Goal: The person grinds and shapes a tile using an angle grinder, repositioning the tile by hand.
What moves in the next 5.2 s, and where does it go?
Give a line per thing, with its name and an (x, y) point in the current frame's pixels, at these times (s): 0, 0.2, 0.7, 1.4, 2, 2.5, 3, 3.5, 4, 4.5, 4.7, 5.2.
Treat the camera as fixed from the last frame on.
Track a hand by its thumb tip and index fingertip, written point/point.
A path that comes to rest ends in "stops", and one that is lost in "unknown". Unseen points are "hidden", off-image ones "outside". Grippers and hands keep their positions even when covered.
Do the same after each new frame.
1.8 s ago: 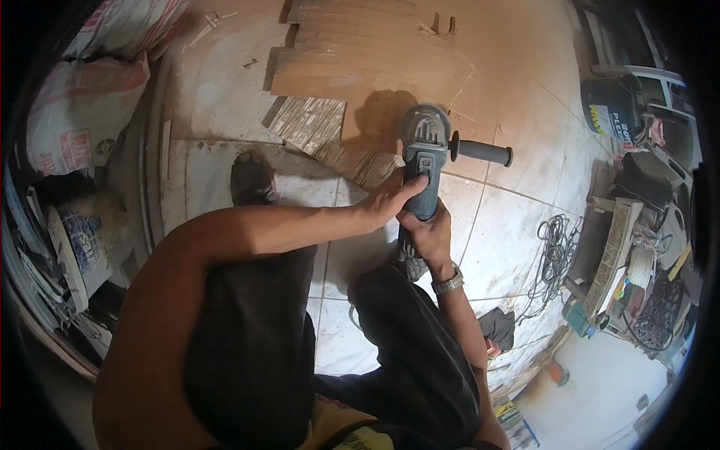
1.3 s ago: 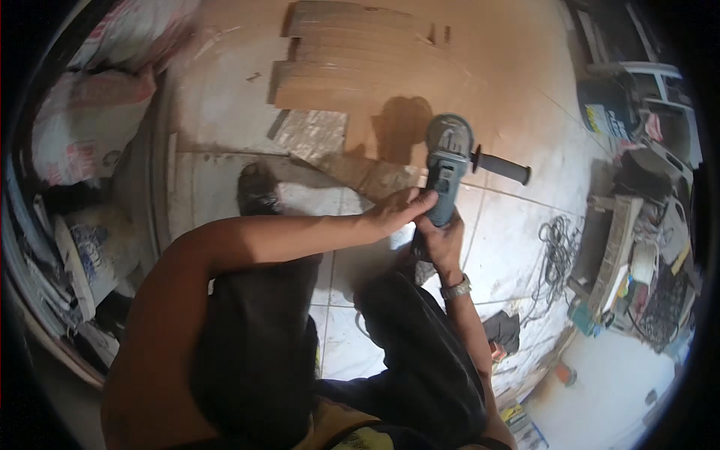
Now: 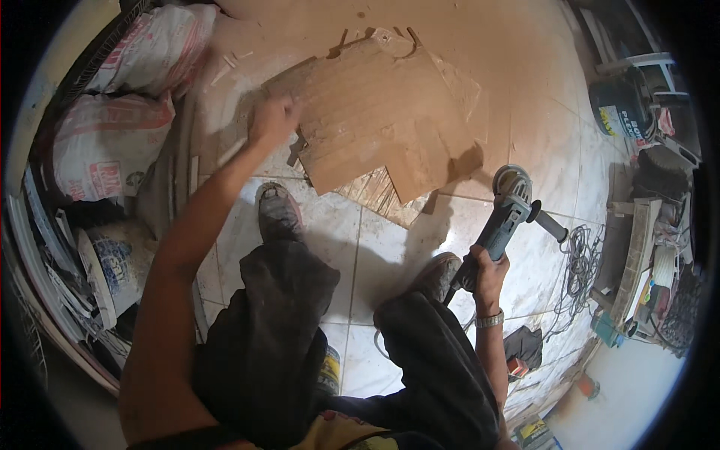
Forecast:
blue-grey angle grinder: (505, 218) (506, 220) (507, 219) (498, 213) (463, 186) (461, 189) (452, 169) (441, 167) (422, 182) (403, 191) stops
notched terracotta-backed tile: (369, 110) (369, 110) (374, 127) (376, 98) (374, 96) (372, 109) stops
left hand: (301, 110)/(292, 115) (298, 62)/(290, 62) (297, 102)/(293, 109) (306, 128)/(300, 125) (319, 103)/(312, 90) (317, 127)/(305, 111) (384, 153)/(395, 180) (450, 175)/(438, 186) (447, 210)/(435, 193) (428, 217)/(420, 201) stops
right hand: (476, 249)/(478, 249) (478, 248)/(479, 249) (478, 248)/(480, 249) (470, 244)/(473, 242) (437, 232)/(444, 225) (439, 234)/(446, 228) (431, 215)/(435, 212) (415, 216)/(421, 208) (411, 236)/(418, 219) (399, 245)/(406, 223) stops

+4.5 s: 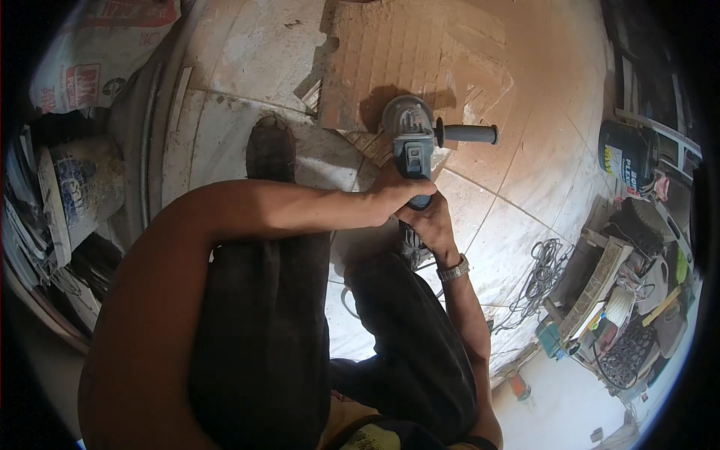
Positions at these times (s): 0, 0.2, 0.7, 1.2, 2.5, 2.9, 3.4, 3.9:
blue-grey angle grinder: (413, 156) (412, 156) (410, 155) (415, 133) (413, 133) (410, 154) (437, 166) (445, 169)
left hand: (432, 191)/(426, 172) (431, 191)/(426, 172) (434, 186)/(426, 175) (438, 162)/(433, 156) (438, 161)/(431, 155) (435, 184)/(427, 176) (455, 200)/(447, 189) (463, 203)/(454, 190)
right hand: (395, 210)/(405, 189) (395, 210)/(405, 189) (394, 209)/(405, 190) (397, 189)/(410, 167) (400, 188)/(413, 165) (397, 211)/(411, 188) (413, 220)/(424, 204) (419, 219)/(431, 204)

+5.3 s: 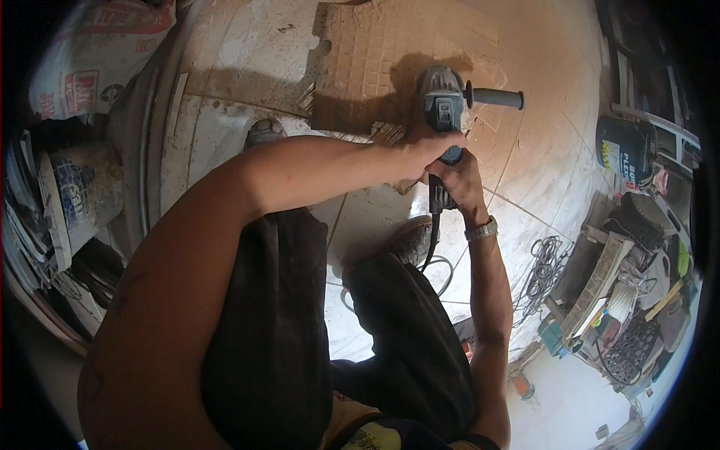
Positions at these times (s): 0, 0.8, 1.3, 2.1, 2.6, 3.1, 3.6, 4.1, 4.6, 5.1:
blue-grey angle grinder: (443, 114) (434, 145) (408, 152) (405, 152) (403, 155) (418, 149) (415, 141) (407, 143) (409, 138) (414, 126)
left hand: (466, 142)/(459, 138) (452, 180)/(446, 174) (430, 182)/(424, 175) (425, 186)/(419, 179) (424, 188)/(418, 181) (435, 183)/(430, 179) (431, 175)/(425, 170) (424, 177)/(420, 170) (430, 173)/(423, 167) (433, 159)/(427, 156)
right hand: (427, 165)/(435, 155) (409, 196)/(417, 180) (390, 203)/(401, 185) (385, 203)/(396, 188) (384, 205)/(395, 189) (393, 203)/(403, 188) (392, 196)/(399, 185) (386, 200)/(398, 181) (389, 194)/(400, 181) (392, 179)/(402, 168)

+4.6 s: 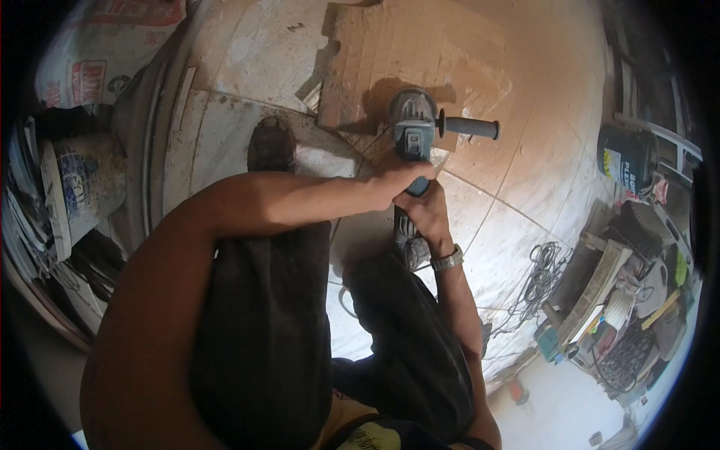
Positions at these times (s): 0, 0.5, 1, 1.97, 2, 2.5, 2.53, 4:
blue-grey angle grinder: (414, 141) (419, 129) (414, 132) (414, 138) (413, 138) (417, 127) (419, 125) (419, 106)
left hand: (433, 176)/(427, 170) (437, 162)/(431, 160) (435, 164)/(428, 159) (431, 173)/(422, 163) (430, 173)/(422, 162) (434, 157)/(425, 154) (434, 159)/(425, 156) (439, 138)/(431, 138)
right hand: (393, 195)/(404, 183) (396, 181)/(406, 171) (395, 181)/(405, 171) (390, 200)/(399, 186) (390, 199)/(399, 185) (394, 190)/(401, 176) (394, 188)/(401, 175) (400, 165)/(405, 154)

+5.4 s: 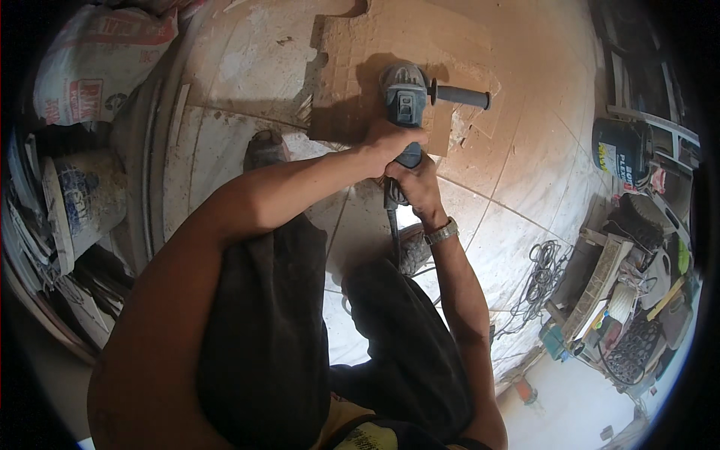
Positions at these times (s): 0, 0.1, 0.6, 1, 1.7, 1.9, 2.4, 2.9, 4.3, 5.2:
left hand: (425, 139)/(418, 140) (424, 138)/(418, 139) (428, 135)/(419, 135) (427, 140)/(418, 142) (424, 137)/(416, 137) (425, 135)/(417, 134) (428, 144)/(418, 146) (423, 154)/(415, 150) (426, 136)/(418, 139) (424, 149)/(415, 151)
right hand: (386, 166)/(393, 154) (387, 165)/(394, 152) (389, 163)/(395, 152) (391, 166)/(397, 153) (385, 166)/(390, 156) (386, 163)/(391, 151) (389, 167)/(395, 158) (383, 181)/(390, 168) (392, 169)/(397, 155) (391, 183)/(397, 168)

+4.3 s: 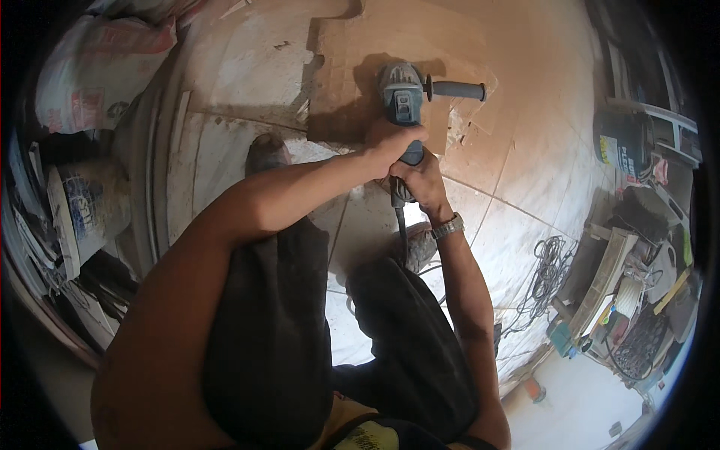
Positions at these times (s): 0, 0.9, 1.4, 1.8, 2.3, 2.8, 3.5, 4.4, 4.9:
blue-grey angle grinder: (403, 106) (399, 119) (398, 130) (397, 138) (416, 156) (410, 159) (414, 163) (415, 165) (404, 166)
left hand: (424, 134)/(416, 138) (422, 147)/(413, 150) (420, 158)/(411, 153) (421, 166)/(410, 160) (430, 191)/(420, 178) (426, 189)/(417, 180) (427, 198)/(419, 186) (430, 200)/(421, 190) (422, 199)/(413, 187)
right hand: (391, 168)/(396, 154) (391, 183)/(396, 167) (389, 193)/(393, 176) (389, 203)/(395, 186) (392, 217)/(400, 204) (387, 219)/(395, 204) (388, 220)/(396, 207) (389, 221)/(398, 208) (383, 225)/(395, 211)

